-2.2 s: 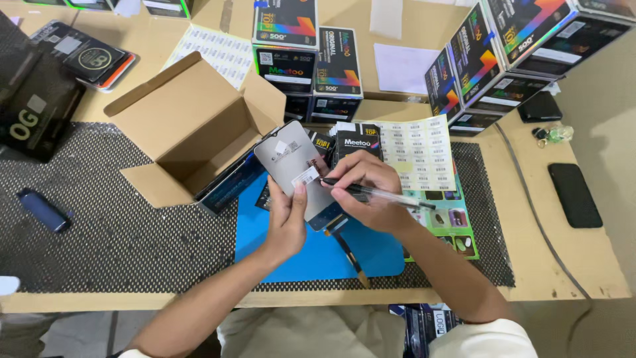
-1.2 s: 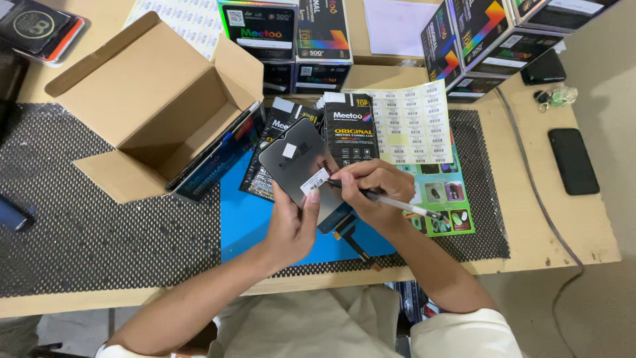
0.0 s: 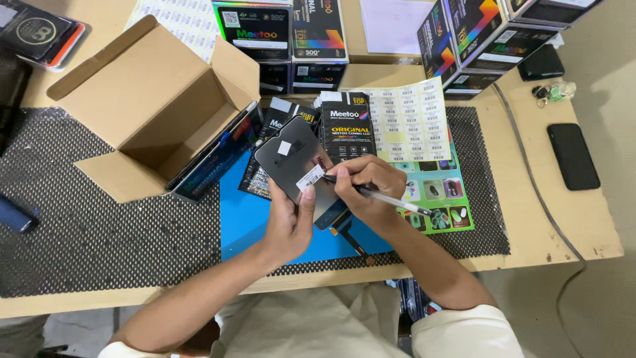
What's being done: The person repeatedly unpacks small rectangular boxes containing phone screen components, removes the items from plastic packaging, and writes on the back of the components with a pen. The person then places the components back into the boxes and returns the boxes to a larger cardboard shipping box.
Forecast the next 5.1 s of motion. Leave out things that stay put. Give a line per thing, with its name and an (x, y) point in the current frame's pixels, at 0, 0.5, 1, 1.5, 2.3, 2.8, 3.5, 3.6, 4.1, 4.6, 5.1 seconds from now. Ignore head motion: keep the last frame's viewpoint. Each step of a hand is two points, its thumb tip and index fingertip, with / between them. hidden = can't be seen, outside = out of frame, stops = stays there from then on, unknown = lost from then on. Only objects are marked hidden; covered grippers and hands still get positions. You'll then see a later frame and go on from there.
phone screen panel with flex cable: (302, 171) (301, 172) (304, 169) (300, 165) (380, 127) (410, 84) (419, 90) (412, 95) (354, 131) hidden hidden
clear pen with black grip: (378, 196) (377, 200) (384, 198) (384, 118) stops
black Meetoo packaging sleeve: (269, 141) (269, 141) (269, 141) (269, 141) (282, 145) (289, 141) (308, 148) (309, 150) (307, 151) (307, 155) (208, 110)
left hand: (307, 187)/(303, 155) (308, 189)/(301, 158) (306, 187)/(303, 156) (282, 163)/(292, 135) (314, 171)/(275, 132) (316, 171)/(265, 120) (318, 177)/(308, 135) (315, 177)/(300, 132) (319, 175)/(295, 130) (284, 160)/(288, 141) (190, 143)/(191, 118)
right hand: (335, 166)/(350, 189) (337, 167)/(352, 191) (352, 161)/(362, 187) (392, 106)/(405, 98) (424, 106)/(434, 81) (455, 95)/(477, 79) (472, 99)/(501, 78) (466, 100)/(494, 76) (364, 139)/(354, 121) (366, 143)/(366, 121) (368, 110)/(380, 105)

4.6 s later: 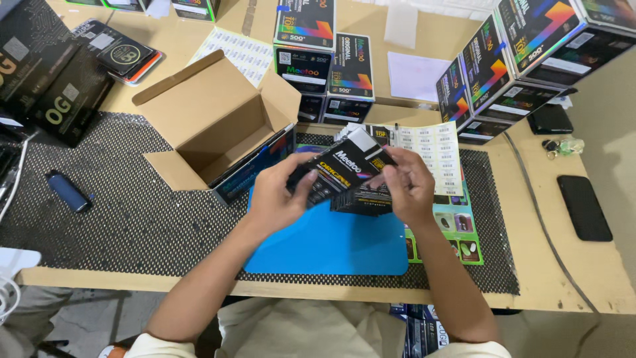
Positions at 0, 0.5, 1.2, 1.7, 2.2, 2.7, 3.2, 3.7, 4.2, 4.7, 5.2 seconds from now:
phone screen panel with flex cable: hidden hidden hidden (353, 165) (390, 151) (376, 187) (337, 156) (368, 136) (367, 138) (360, 139) (413, 115)
black Meetoo packaging sleeve: (336, 172) (258, 127) (237, 146) stops
black Meetoo packaging sleeve: (370, 194) (370, 194) (364, 167) (333, 185) (338, 176) (314, 176) stops
left hand: (316, 173)/(322, 157) (238, 152)/(245, 131) (355, 213)/(326, 148) (347, 206)/(332, 150) (345, 203)/(329, 144) (352, 210)/(359, 194) (327, 188)/(330, 181) (347, 205)/(352, 206) (338, 200)/(350, 210) (350, 204)/(350, 194) (344, 197)/(354, 182)
right hand: (387, 169)/(389, 150) (390, 143)/(401, 142) (373, 179)/(378, 162) (387, 165)/(372, 175) (427, 142)/(417, 151) (416, 152)/(405, 174) (356, 194)/(361, 202) (373, 187)/(367, 187) (372, 183)/(364, 187) (361, 186)/(353, 185) (400, 162)/(392, 162)

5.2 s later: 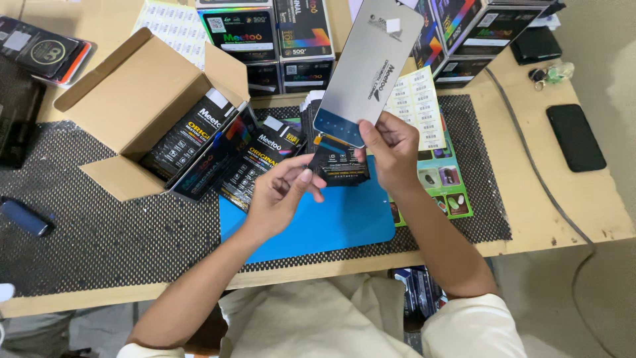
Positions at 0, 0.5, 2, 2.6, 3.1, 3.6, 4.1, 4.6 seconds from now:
phone screen panel with flex cable: (370, 68) (384, 64) (296, 168) (300, 123) (321, 120) (309, 110) (275, 80) (313, 107)
clear printed protective film: hidden hidden hidden (300, 123) (321, 120) (299, 138) (313, 150) (326, 159)
left hand: (309, 174)/(317, 155) (329, 199)/(332, 194) (309, 195)/(298, 187) (260, 152)/(262, 139) (296, 157)/(296, 140) (294, 162)/(288, 148) (275, 153)/(256, 133) (290, 168)/(276, 131)
right hand: (364, 124)/(357, 125) (386, 101)/(380, 105) (320, 168)/(311, 195) (343, 134)/(352, 99) (378, 99)/(379, 96) (312, 174)/(310, 170) (387, 144)/(385, 139) (398, 137)/(393, 135)

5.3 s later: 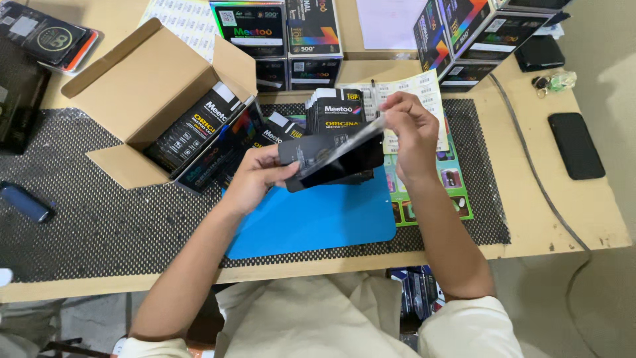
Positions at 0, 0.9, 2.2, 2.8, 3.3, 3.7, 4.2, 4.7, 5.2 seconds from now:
phone screen panel with flex cable: (333, 162) (330, 152) (306, 83) (320, 110) (325, 113) (327, 120) (337, 131) (344, 161) (321, 153)
clear printed protective film: (333, 149) (328, 142) (333, 144) (329, 117) (325, 113) (327, 120) (337, 131) hidden hidden
left hand: (296, 168)/(306, 156) (280, 131)/(297, 144) (283, 155)/(269, 122) (299, 155)/(294, 126) (296, 151)/(295, 128) (298, 159)/(297, 137) (299, 155)/(302, 132) (325, 190)/(335, 176) (311, 177)/(318, 170)
right hand: (386, 113)/(387, 123) (382, 126)/(387, 134) (397, 117)/(394, 116) (410, 90)/(400, 95) (314, 168)/(305, 164) (366, 115)/(351, 106) (377, 114)/(378, 109) (345, 139)/(359, 128) (403, 137)/(406, 132)

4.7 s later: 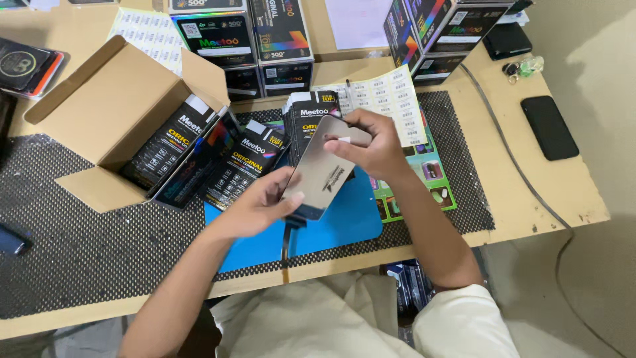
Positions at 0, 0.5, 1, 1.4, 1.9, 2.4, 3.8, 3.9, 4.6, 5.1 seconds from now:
phone screen panel with flex cable: (324, 166) (301, 161) (276, 145) (279, 147) (281, 147) (281, 146) (305, 158) (308, 161) (317, 171) (280, 177)
small white barcode sticker: hidden (374, 142) (374, 142) (374, 142) (374, 143) (373, 141) (356, 155) (347, 163) (316, 180) (285, 179)
left hand: (308, 197)/(316, 182) (293, 185)/(300, 177) (290, 170)/(279, 160) (290, 173)/(280, 160) (285, 164)/(285, 160) (283, 163)/(283, 159) (305, 190)/(300, 179) (314, 194)/(310, 183) (317, 206)/(308, 203) (273, 164)/(292, 167)
right hand: (323, 144)/(337, 132) (382, 136)/(385, 131) (379, 141)/(383, 134) (378, 142)/(382, 136) (375, 145)/(383, 135) (374, 145)/(382, 136) (359, 153)/(371, 154) (351, 163)/(363, 162) (332, 173)/(339, 158) (357, 133)/(355, 127)

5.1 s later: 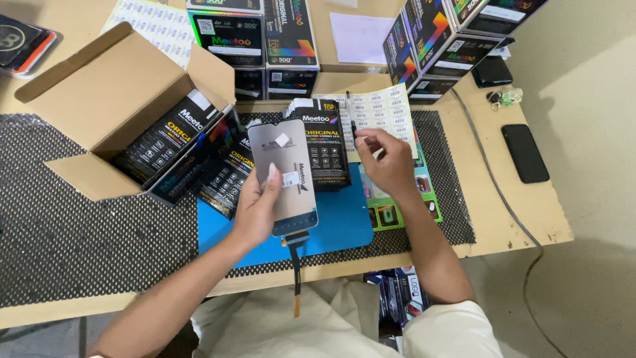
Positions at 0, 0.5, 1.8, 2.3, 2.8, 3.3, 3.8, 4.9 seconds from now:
phone screen panel with flex cable: (283, 177) (283, 178) (309, 184) (308, 184) (306, 181) (308, 182) (308, 180) (332, 185)
clear pen with black grip: (352, 118) (367, 139) (383, 194) (380, 194) (378, 192) (377, 192) (378, 192) hidden
small white barcode sticker: (288, 179) (281, 184) (317, 192) (316, 191) (315, 188) (315, 188) (314, 188) (333, 187)
left hand: (279, 162)/(295, 168) (291, 179)/(293, 188) (314, 208)/(316, 212) (317, 205)/(317, 213) (315, 203)/(317, 207) (315, 204)/(322, 198) (312, 203)/(320, 194) (309, 190)/(313, 183)
right hand: (357, 141)/(355, 136) (356, 139)/(360, 135) (335, 181)/(350, 191) (332, 179)/(347, 190) (331, 178)/(346, 189) (334, 176)/(349, 189) (335, 172)/(352, 191) (358, 162)/(358, 132)

